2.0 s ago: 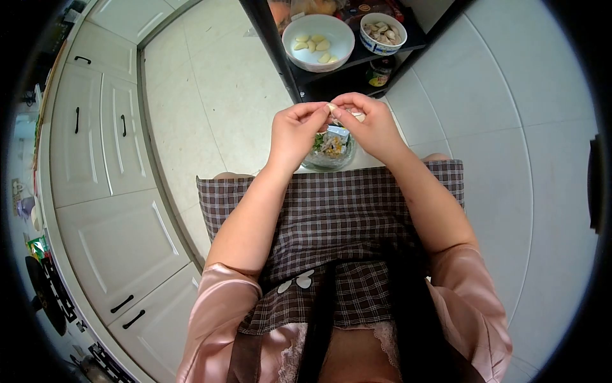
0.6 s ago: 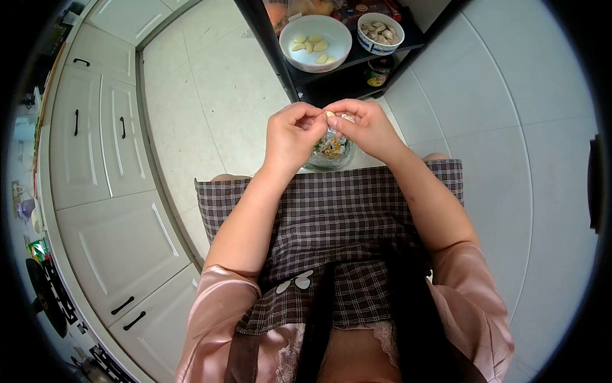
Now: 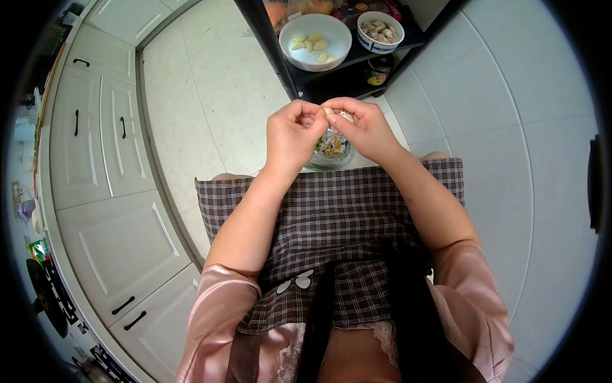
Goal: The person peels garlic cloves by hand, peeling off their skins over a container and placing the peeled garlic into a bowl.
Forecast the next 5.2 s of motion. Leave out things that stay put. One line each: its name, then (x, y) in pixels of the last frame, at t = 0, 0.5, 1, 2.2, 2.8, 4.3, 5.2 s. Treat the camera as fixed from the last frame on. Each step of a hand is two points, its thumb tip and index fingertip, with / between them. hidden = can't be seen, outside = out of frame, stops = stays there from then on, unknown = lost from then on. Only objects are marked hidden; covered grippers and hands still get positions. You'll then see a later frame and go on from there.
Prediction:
plump garlic clove: (328, 113) (335, 100) (332, 105) (331, 107) stops
tapered garlic clove: (346, 116) (352, 113) (358, 110) hidden (354, 116) (357, 114) (351, 110)
left hand: (326, 113)/(322, 115) (320, 112)/(319, 113) (327, 114)/(325, 111) (310, 111)/(310, 112) (326, 115)/(324, 111) (327, 113)/(326, 112) (321, 112)/(325, 113)
right hand: (329, 117)/(323, 110) (339, 101)/(333, 94) (335, 108)/(333, 97) (332, 110)/(331, 108) (335, 114)/(333, 104) (339, 110)/(334, 101) (331, 113)/(324, 107)

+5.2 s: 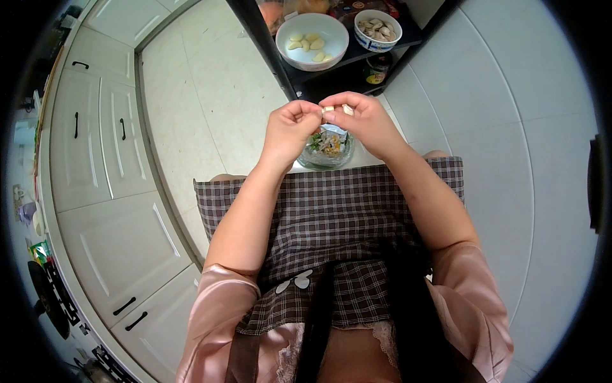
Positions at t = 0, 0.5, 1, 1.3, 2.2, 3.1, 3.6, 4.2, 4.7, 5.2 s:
plump garlic clove: (328, 111) (339, 93) (331, 102) (326, 107) (339, 43) (327, 41) stops
tapered garlic clove: (348, 110) (356, 111) (357, 119) (353, 124) (349, 70) (332, 99) (333, 100) (326, 104) (332, 99) (330, 98)
left hand: (318, 112)/(322, 113) (305, 110)/(311, 112) (329, 127)/(324, 128) (329, 113)/(324, 109) (330, 119)/(330, 108) (326, 110)/(325, 102) (326, 113)/(326, 106) (321, 113)/(320, 114) (319, 110)/(319, 111) (316, 115)/(317, 117)
right hand: (328, 113)/(321, 107) (348, 87)/(333, 88) (341, 96)/(338, 100) (337, 100)/(336, 104) (352, 53)/(340, 43) (336, 97)/(323, 73) (333, 98)/(321, 79) (330, 99)/(322, 91) (337, 93)/(326, 91) (339, 96)/(329, 89)

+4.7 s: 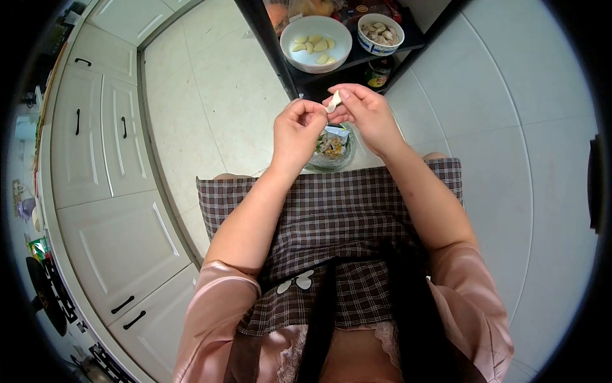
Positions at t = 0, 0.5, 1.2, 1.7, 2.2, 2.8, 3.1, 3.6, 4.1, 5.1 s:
tapered garlic clove: (335, 101) (333, 99) (327, 110) (324, 114) (334, 98) (330, 108) (328, 112) (324, 112) (326, 109) (332, 102)
right hand: (340, 94)/(329, 93) (341, 98)/(332, 90) (332, 113)/(321, 101) (329, 118)/(318, 107) (338, 100)/(326, 89) (333, 111)/(326, 99) (331, 115)/(324, 105) (329, 116)/(321, 106) (329, 109)/(323, 101) (336, 107)/(332, 94)

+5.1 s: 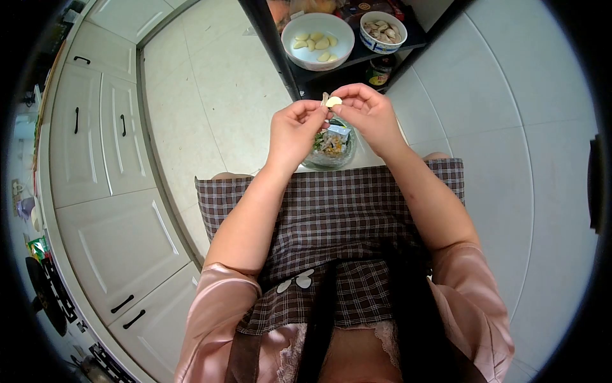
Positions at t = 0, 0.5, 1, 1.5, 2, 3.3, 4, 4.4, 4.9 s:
tapered garlic clove: (334, 101) (330, 106) (344, 93) (333, 104) (331, 99) hidden hidden hidden hidden
left hand: (325, 108)/(328, 108) (321, 109)/(325, 109) (323, 118)/(323, 119) (332, 112)/(327, 108) (314, 100)/(310, 99) (341, 119)/(337, 117) (341, 121)/(338, 121) (343, 124)/(339, 122) (343, 128)/(339, 127)
right hand: (338, 106)/(334, 93) (332, 109)/(325, 102) (355, 85)/(343, 86) (337, 99)/(335, 100) (336, 101)/(327, 94) (400, 32)/(396, 25) (404, 14)/(403, 13) (393, 24)/(387, 18) (377, 39)/(374, 26)

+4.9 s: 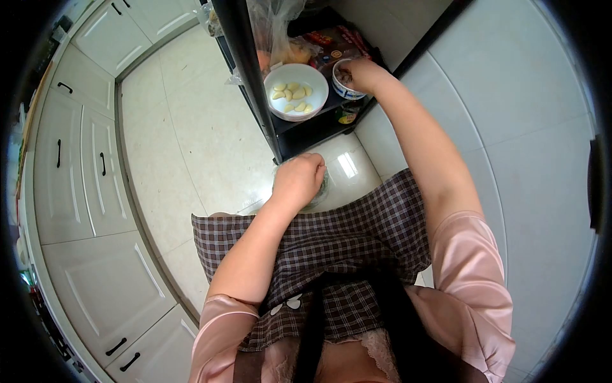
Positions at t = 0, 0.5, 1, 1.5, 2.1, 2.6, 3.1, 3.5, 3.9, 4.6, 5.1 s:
handful of unpeeled garlic cloves: hidden (353, 72) (358, 79) (311, 161) (295, 163) hidden hidden hidden hidden (290, 162) (289, 164)
small slender garlic clove: hidden hidden hidden hidden (321, 148) (313, 148) (313, 152) (309, 155) (309, 151) (319, 138) (311, 148)
left hand: (322, 168)/(318, 168) (323, 169)/(319, 169) (324, 155)/(324, 155) (301, 143)/(315, 149) (290, 143)/(303, 146) (306, 148)/(312, 148) (309, 154)/(309, 156) (303, 155)/(307, 158) (304, 152)/(304, 154) (307, 158)/(309, 159) (310, 162)/(308, 164)
right hand: (347, 84)/(344, 72) (350, 73)/(345, 61) (353, 76)/(348, 70) (314, 168)/(309, 151) (323, 145)/(312, 142) (322, 148)/(315, 144) (320, 153)/(315, 149) (319, 157)/(314, 151) (316, 156)/(312, 149) (322, 140)/(314, 137) (317, 148)/(310, 147)

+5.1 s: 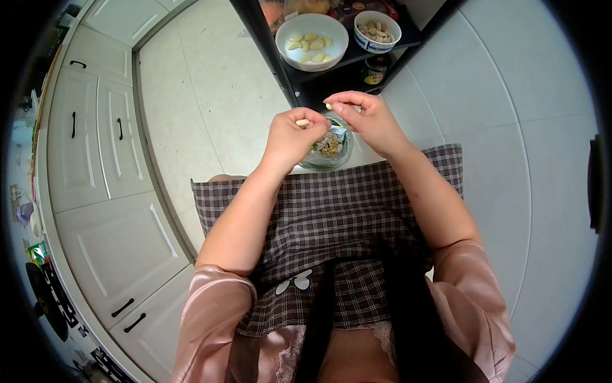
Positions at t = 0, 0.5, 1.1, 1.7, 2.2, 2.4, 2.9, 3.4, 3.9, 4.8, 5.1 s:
handful of unpeeled garlic cloves: (302, 123) (295, 120) stops
small slender garlic clove: (329, 105) (327, 115) (320, 110) (329, 102) (328, 103) (326, 107) (321, 115) (328, 105) (324, 112) stops
left hand: (327, 122)/(325, 124) (322, 118)/(323, 118) (314, 109)/(315, 115) (314, 110)/(318, 112) (315, 107)/(314, 107) (320, 110)/(319, 109) (319, 115)/(319, 116) (320, 116)/(319, 114) (319, 114)/(319, 115) (315, 111)/(317, 111) (319, 115)/(319, 114)
right hand: (336, 105)/(328, 105) (336, 115)/(328, 113) (328, 109)/(322, 106) (332, 104)/(322, 103) (331, 108)/(323, 100) (330, 111)/(327, 102) (332, 120)/(327, 109) stops

